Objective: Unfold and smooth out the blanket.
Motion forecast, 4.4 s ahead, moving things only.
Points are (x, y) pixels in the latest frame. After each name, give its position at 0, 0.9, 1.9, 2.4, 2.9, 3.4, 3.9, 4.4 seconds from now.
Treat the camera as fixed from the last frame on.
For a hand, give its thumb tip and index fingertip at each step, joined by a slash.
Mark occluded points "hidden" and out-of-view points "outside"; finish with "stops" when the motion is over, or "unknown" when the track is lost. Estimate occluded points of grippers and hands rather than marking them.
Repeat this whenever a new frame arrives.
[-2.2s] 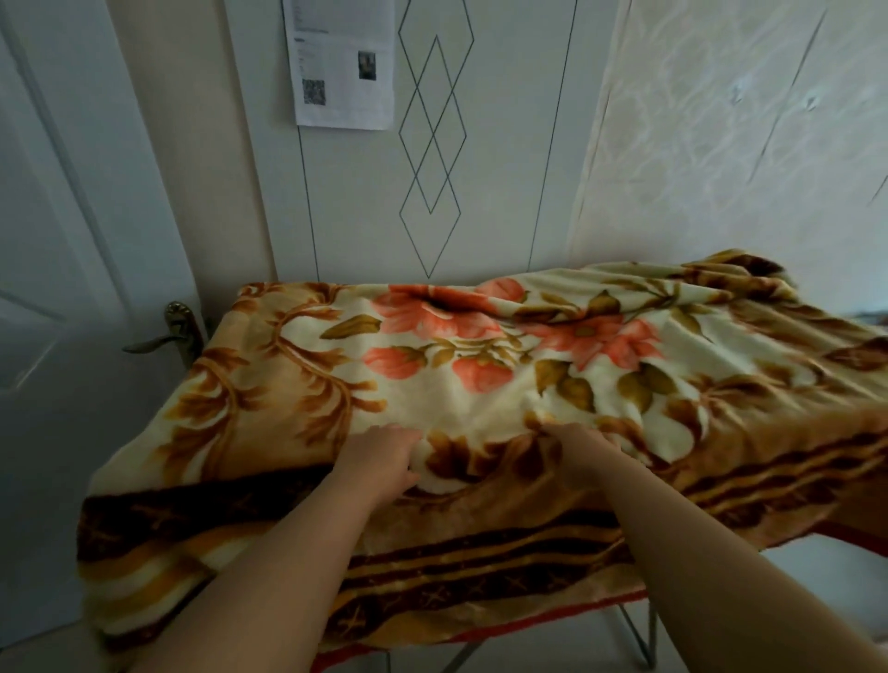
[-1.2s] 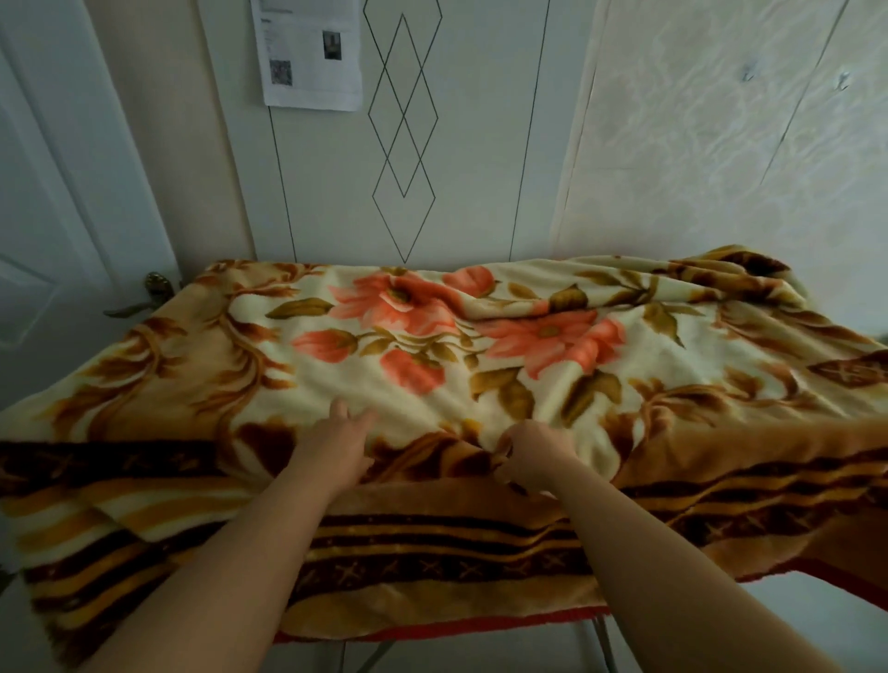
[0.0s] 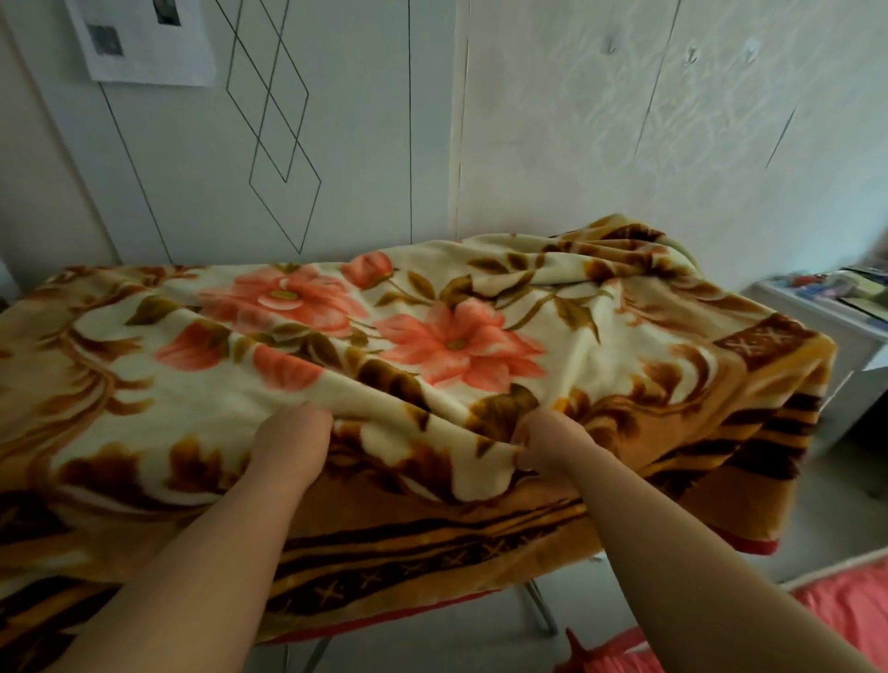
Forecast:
floral cream and brown blanket: (372, 389) (387, 363) (497, 325) (552, 311) (575, 306) (558, 286) (553, 300) (548, 299)
left hand: (314, 421)/(322, 429) (396, 368)/(386, 364) (496, 244)/(491, 248) (538, 231)/(541, 225) (548, 252)/(557, 239) (537, 212)/(534, 209) (545, 241)/(536, 240) (537, 257)/(533, 257)
right hand: (523, 456)/(517, 446) (560, 363)/(544, 335) (604, 260)/(596, 251) (655, 249)/(653, 248) (659, 251)/(658, 251) (647, 211)/(645, 204) (628, 238)/(622, 218) (620, 246)/(607, 218)

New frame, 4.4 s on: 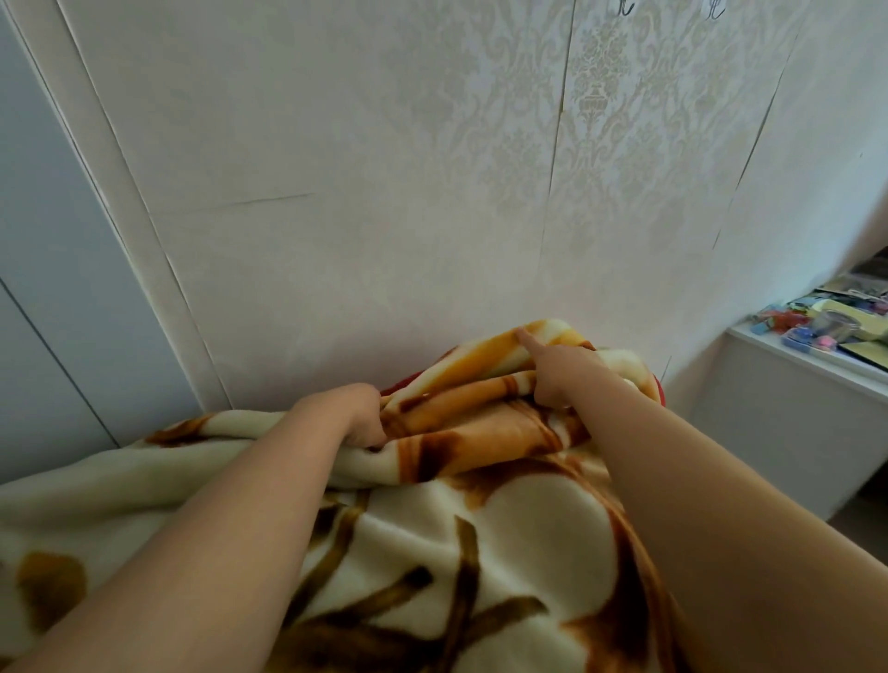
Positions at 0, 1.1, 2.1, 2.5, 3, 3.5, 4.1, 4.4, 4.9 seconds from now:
floral cream and brown blanket: (409, 548) (389, 560) outside outside outside outside hidden hidden hidden
left hand: (377, 442)/(373, 431) (317, 424)/(307, 408) (412, 565)/(377, 524) outside unknown
right hand: (546, 389)/(514, 324) (475, 386)/(461, 349) (675, 549)/(665, 505) outside outside outside outside outside outside

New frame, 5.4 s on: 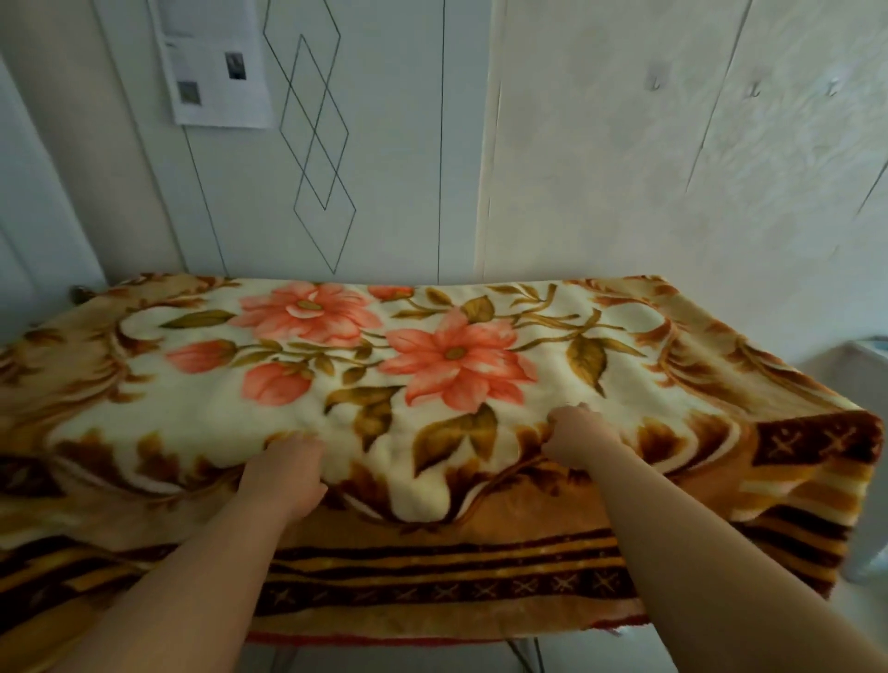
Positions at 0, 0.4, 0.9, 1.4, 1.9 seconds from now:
floral cream and brown blanket: (402, 409) (378, 417) (355, 418) (355, 427) (311, 418)
left hand: (330, 478)/(329, 450) (220, 459)/(247, 429) (193, 442)/(210, 443) (184, 468)/(181, 459) (20, 468)/(50, 431)
right hand: (552, 442)/(550, 429) (459, 455)/(458, 436) (441, 446)/(439, 452) (428, 471)/(433, 478) (308, 468)/(319, 438)

